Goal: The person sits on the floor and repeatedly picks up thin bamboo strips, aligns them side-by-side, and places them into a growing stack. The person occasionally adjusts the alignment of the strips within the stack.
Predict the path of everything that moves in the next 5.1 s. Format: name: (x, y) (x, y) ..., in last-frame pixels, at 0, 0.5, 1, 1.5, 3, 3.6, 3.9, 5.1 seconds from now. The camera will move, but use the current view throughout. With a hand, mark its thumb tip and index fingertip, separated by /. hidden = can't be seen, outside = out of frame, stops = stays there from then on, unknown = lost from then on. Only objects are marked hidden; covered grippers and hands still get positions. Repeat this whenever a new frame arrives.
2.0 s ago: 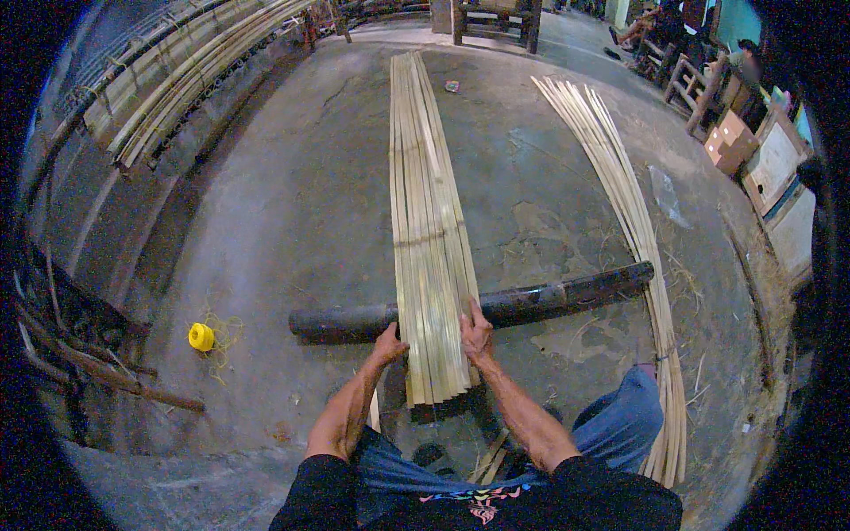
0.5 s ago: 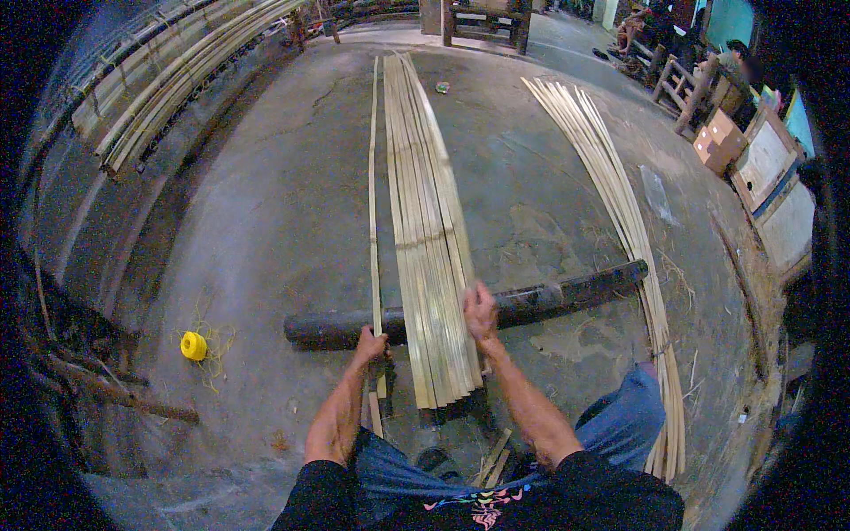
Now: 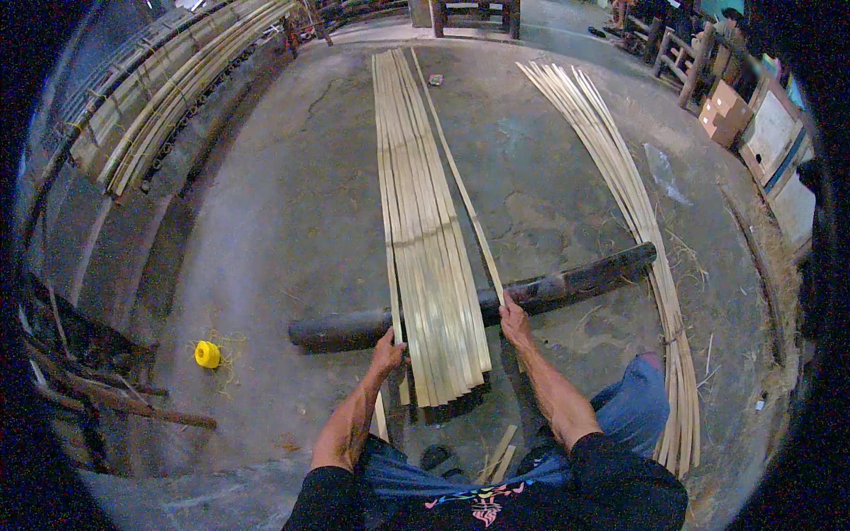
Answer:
left hand: (404, 346)/(399, 327) (406, 347)/(401, 328) (406, 343)/(389, 325) (485, 375)/(481, 342) (491, 382)/(478, 348) (469, 319)/(453, 292) (479, 311)/(464, 283) (483, 315)/(460, 283)
right hand: (502, 308)/(505, 293) (489, 308)/(494, 289) (489, 326)/(493, 307) (494, 326)/(499, 310) (486, 341)/(489, 336) (505, 293)/(510, 282) (463, 240)/(467, 238) (456, 241)/(466, 239)

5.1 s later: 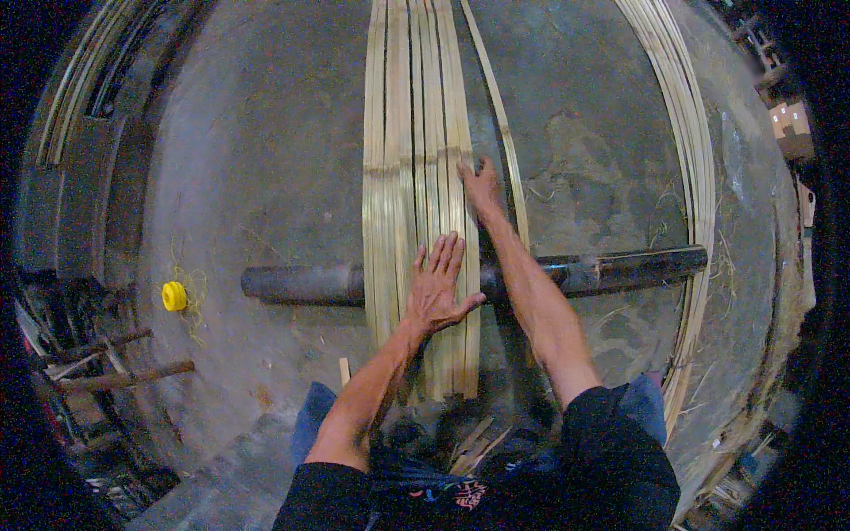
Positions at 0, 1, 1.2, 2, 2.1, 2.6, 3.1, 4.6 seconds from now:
thin bamboo strip: hidden (432, 164) (432, 165) (434, 162) (434, 162) (509, 198) (603, 360) (534, 296)
thin bamboo strip: hidden (420, 165) (420, 165) (420, 165) (421, 163) (490, 197) (587, 369) (527, 301)
narrow bunch of bamboo strips: (456, 157) (447, 168) (441, 168) (455, 192) stops
left hand: (484, 294)/(459, 241) (426, 275)/(419, 242) (428, 277)/(421, 244) (429, 278)/(420, 244) (426, 276)/(419, 244) (414, 254)/(409, 229) (576, 348)/(590, 346) (551, 362)/(549, 357)
right hand: (464, 166)/(478, 161) (437, 237)/(447, 230) (446, 241)/(448, 232) (446, 244)/(448, 220) (439, 244)/(447, 220) (514, 315)/(516, 276) (580, 484)/(597, 443) (542, 464)/(565, 436)

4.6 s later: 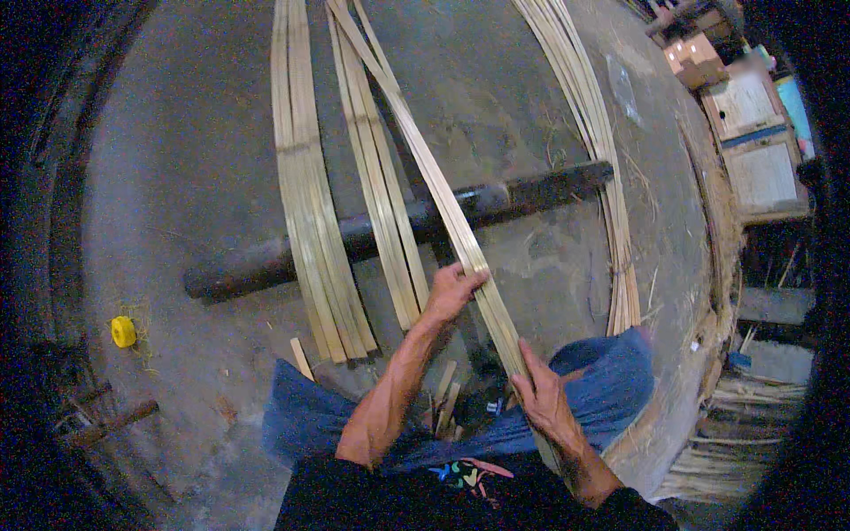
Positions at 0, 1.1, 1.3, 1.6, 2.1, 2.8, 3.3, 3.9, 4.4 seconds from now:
thin bamboo strip: (445, 199) (426, 187) (448, 214) (476, 219) (459, 221) (476, 226) (477, 223) (464, 194) (584, 116)
thin bamboo strip: (440, 203) (421, 197) (440, 227) (443, 250) (435, 248) (447, 258) (441, 260) (426, 224) (390, 176)
left hand: (486, 273)/(484, 272) (401, 188)/(413, 193) (418, 153)/(424, 159) (434, 146)/(439, 140) (411, 129)/(424, 136) (465, 157)/(447, 158) (445, 157)/(452, 154) (449, 150)/(455, 153) (441, 201)/(433, 194)
right hand: (517, 375)/(527, 338) (542, 428)/(547, 401) (565, 476)/(563, 461) (565, 490)/(560, 478) (569, 488)/(561, 477) (588, 481)/(579, 483) (585, 475)/(577, 478) (587, 467)/(583, 472) (644, 352)/(636, 370)

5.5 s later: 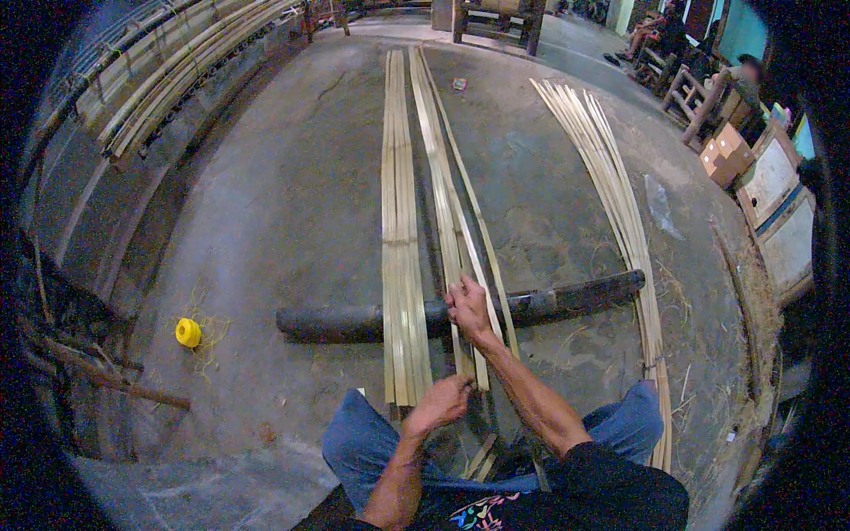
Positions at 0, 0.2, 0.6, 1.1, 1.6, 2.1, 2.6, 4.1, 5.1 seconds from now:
thin bamboo strip: (448, 232) (420, 227) (392, 238) (399, 242) (393, 246) (386, 248) (389, 242) stops
thin bamboo strip: (470, 252) (470, 252) (470, 252) (470, 252) (470, 252) (470, 252) (470, 252) (432, 255) (422, 251)
left hand: (464, 391)/(467, 381) (424, 369)/(424, 360) (383, 354)/(378, 356) (394, 366)/(391, 364) (388, 361)/(386, 362) (386, 363)/(388, 364) (381, 333)/(379, 328) (444, 349)/(445, 355) (427, 362)/(427, 329)
right hand: (451, 284)/(448, 282) (422, 272)/(419, 269) (390, 298)/(391, 294) (400, 327)/(407, 307) (393, 328)/(400, 309) (383, 331)/(391, 314) (380, 336)/(379, 323) (433, 294)/(437, 288) (432, 316)/(436, 309)

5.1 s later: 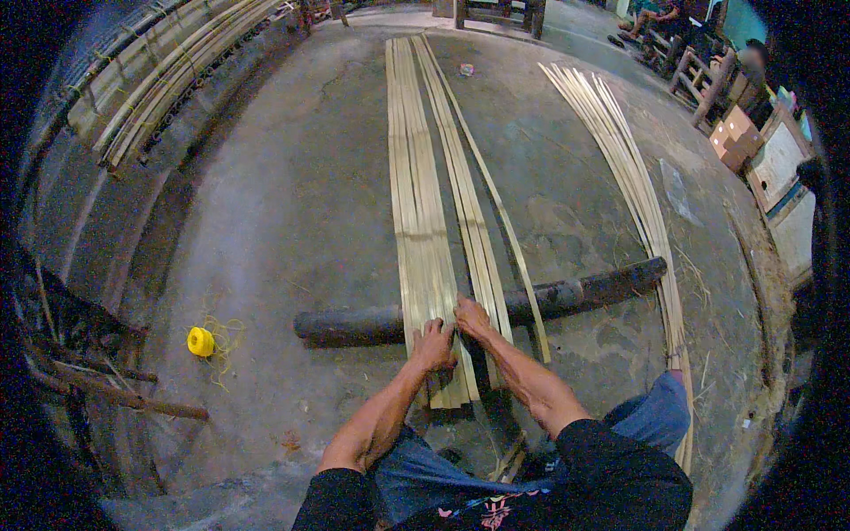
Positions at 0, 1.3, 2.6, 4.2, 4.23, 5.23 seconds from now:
thin bamboo strip: (501, 208) (501, 208) (501, 208) (501, 208) (501, 208) (483, 202)
left hand: (452, 359)/(451, 325) (461, 353)/(456, 317) (469, 350)/(465, 321) (472, 354)/(470, 320) (473, 354)/(470, 320) (480, 359)/(482, 326)
right hand: (455, 311)/(459, 304) (479, 326)/(484, 305) (482, 338)/(489, 312) (484, 335)/(495, 311) (484, 335)/(495, 311) (517, 325)/(516, 306)

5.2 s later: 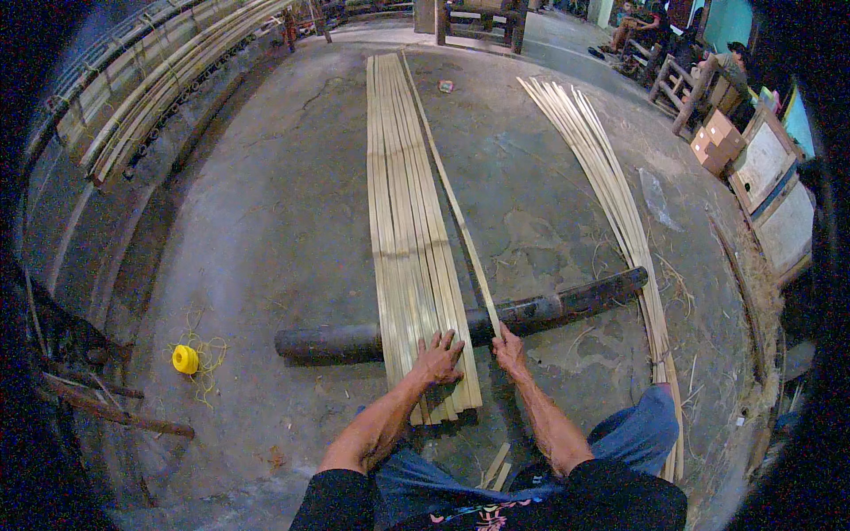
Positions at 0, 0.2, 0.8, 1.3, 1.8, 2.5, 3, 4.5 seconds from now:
thin bamboo strip: (460, 219) (458, 218) (405, 237) (389, 246) (386, 248) (401, 248) (404, 250) (387, 257)
left hand: (461, 375)/(462, 342) (460, 376)/(461, 342) (403, 337)/(384, 319) (400, 360)/(394, 358) (387, 364)/(382, 366) (403, 360)/(401, 364) (408, 363)/(404, 361) (391, 362)/(383, 362)
right hand: (497, 340)/(497, 322) (495, 338)/(496, 323) (427, 319)/(430, 304) (406, 349)/(410, 327) (400, 360)/(407, 338) (425, 357)/(430, 339) (426, 360)/(431, 341) (400, 373)/(407, 347)

